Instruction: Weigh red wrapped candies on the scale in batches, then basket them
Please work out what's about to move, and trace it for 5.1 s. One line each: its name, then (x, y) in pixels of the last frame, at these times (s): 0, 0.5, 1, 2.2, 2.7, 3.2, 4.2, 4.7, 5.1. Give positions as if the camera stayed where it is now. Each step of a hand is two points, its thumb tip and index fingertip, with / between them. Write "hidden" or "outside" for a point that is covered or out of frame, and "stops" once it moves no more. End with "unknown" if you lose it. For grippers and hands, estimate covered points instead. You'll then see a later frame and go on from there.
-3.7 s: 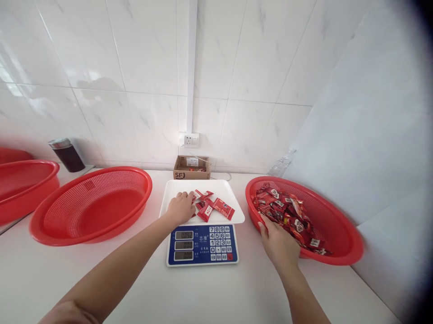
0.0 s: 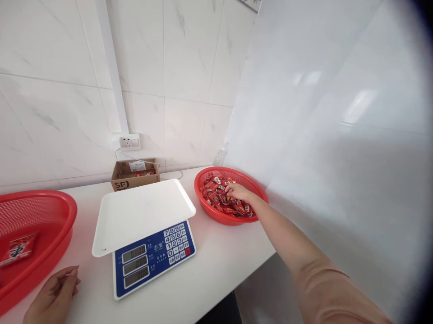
dark red candy with white lettering: hidden (226, 189) (186, 187) (137, 217) stops
bright red square candy packet: hidden hidden hidden hidden hidden (222, 189) (162, 206) stops
right hand: (228, 195)/(224, 193) (227, 196)/(223, 193) (187, 193)/(186, 189) (215, 193)/(212, 180) (218, 196)/(209, 184) (225, 190)/(222, 191) (210, 186)/(210, 182) (233, 198)/(229, 192) (226, 190)/(223, 185)

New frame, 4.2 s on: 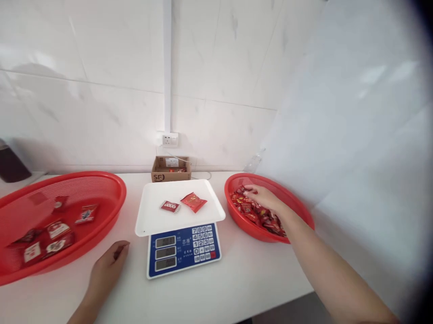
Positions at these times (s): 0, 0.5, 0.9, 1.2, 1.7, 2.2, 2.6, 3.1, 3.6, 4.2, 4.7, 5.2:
dark red wrapped candy: hidden hidden hidden hidden (261, 190) (179, 204) stops
orange-red wrapped candy: hidden hidden hidden hidden hidden hidden hidden hidden (267, 212) (191, 214) (184, 214) (184, 214)
pale pink candy packet: hidden hidden (260, 195) (256, 205) (258, 210) stops
right hand: (244, 192)/(243, 188) (267, 210)/(262, 203) (262, 200)/(258, 193) (267, 217)/(258, 205) (254, 196)/(253, 185) (191, 204)/(188, 185) (199, 192)/(198, 176) unknown

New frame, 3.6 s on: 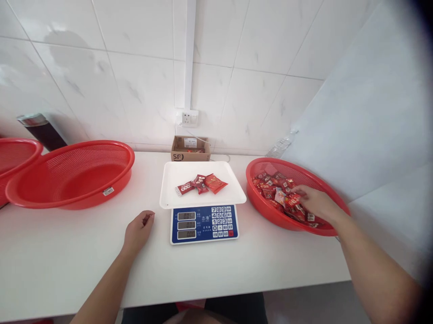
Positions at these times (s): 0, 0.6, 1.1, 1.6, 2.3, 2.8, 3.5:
red plastic basket with sticker: (73, 174) (73, 174) (73, 174) (73, 174) (76, 174) (89, 182) (89, 182)
dark red candy with white lettering: (185, 188) (185, 188) (185, 188) (185, 188) (185, 188) (189, 184) (139, 157)
orange-red wrapped candy: (292, 198) (210, 193) (203, 193) stops
left hand: (153, 216)/(154, 216) (152, 215)/(153, 216) (152, 216)/(154, 217) (152, 216)/(154, 217) (120, 191)/(111, 188) (193, 188)/(199, 179) (140, 159)/(141, 160)
right hand: (302, 198)/(291, 193) (219, 188)/(217, 187) (289, 195)/(290, 189) unknown

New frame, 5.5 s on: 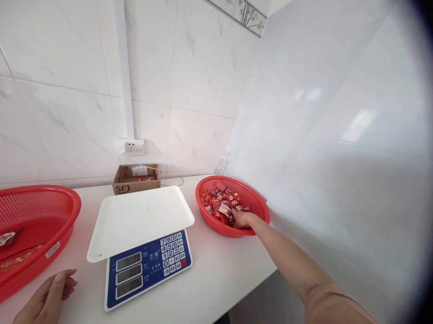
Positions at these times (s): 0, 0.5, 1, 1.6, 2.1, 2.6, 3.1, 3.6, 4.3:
red candy with white print: hidden hidden (217, 186) (140, 219) stops
red candy with white print: hidden hidden (227, 185) (155, 208) stops
right hand: (235, 231)/(229, 211) (237, 201)/(237, 195) (220, 189)/(221, 183) (157, 202)/(162, 196) (202, 189)/(204, 188) (219, 223)/(212, 204) (224, 204)/(219, 202) unknown

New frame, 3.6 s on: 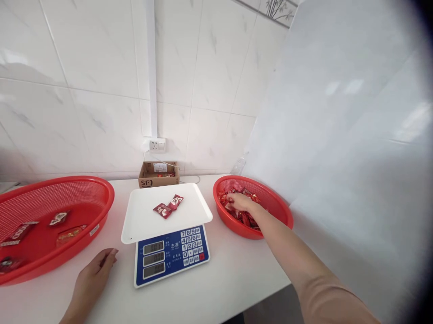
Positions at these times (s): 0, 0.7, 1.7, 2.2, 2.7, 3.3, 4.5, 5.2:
red candy with white label: hidden (189, 202) (178, 222) stops
orange and white wrapped candy: hidden (200, 211) (188, 209) (189, 201) (190, 194) hidden (193, 204) (193, 204)
small dark red candy: hidden hidden hidden hidden (184, 185) (177, 204) (161, 223) (161, 223)

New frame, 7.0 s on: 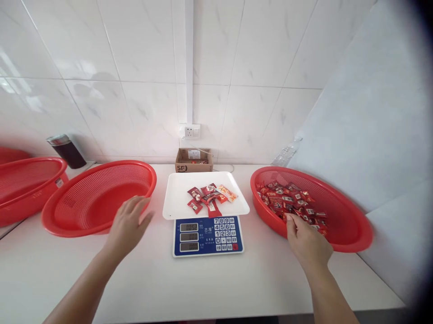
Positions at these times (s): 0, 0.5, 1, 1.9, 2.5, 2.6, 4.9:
red candy with white print: (195, 193) (201, 193) (144, 174) (139, 192) hidden hidden hidden
left hand: (153, 212)/(153, 199) (204, 205)/(204, 192) (153, 174)/(147, 175) (217, 220)/(215, 207) (148, 181)/(151, 174) (157, 182)/(156, 172) (151, 215)/(154, 216)
right hand: (290, 218)/(287, 216) (290, 220)/(286, 216) (290, 219)/(287, 217) (290, 220)/(286, 217) (290, 220)/(287, 218) (290, 220)/(287, 217) (296, 229)/(290, 214)

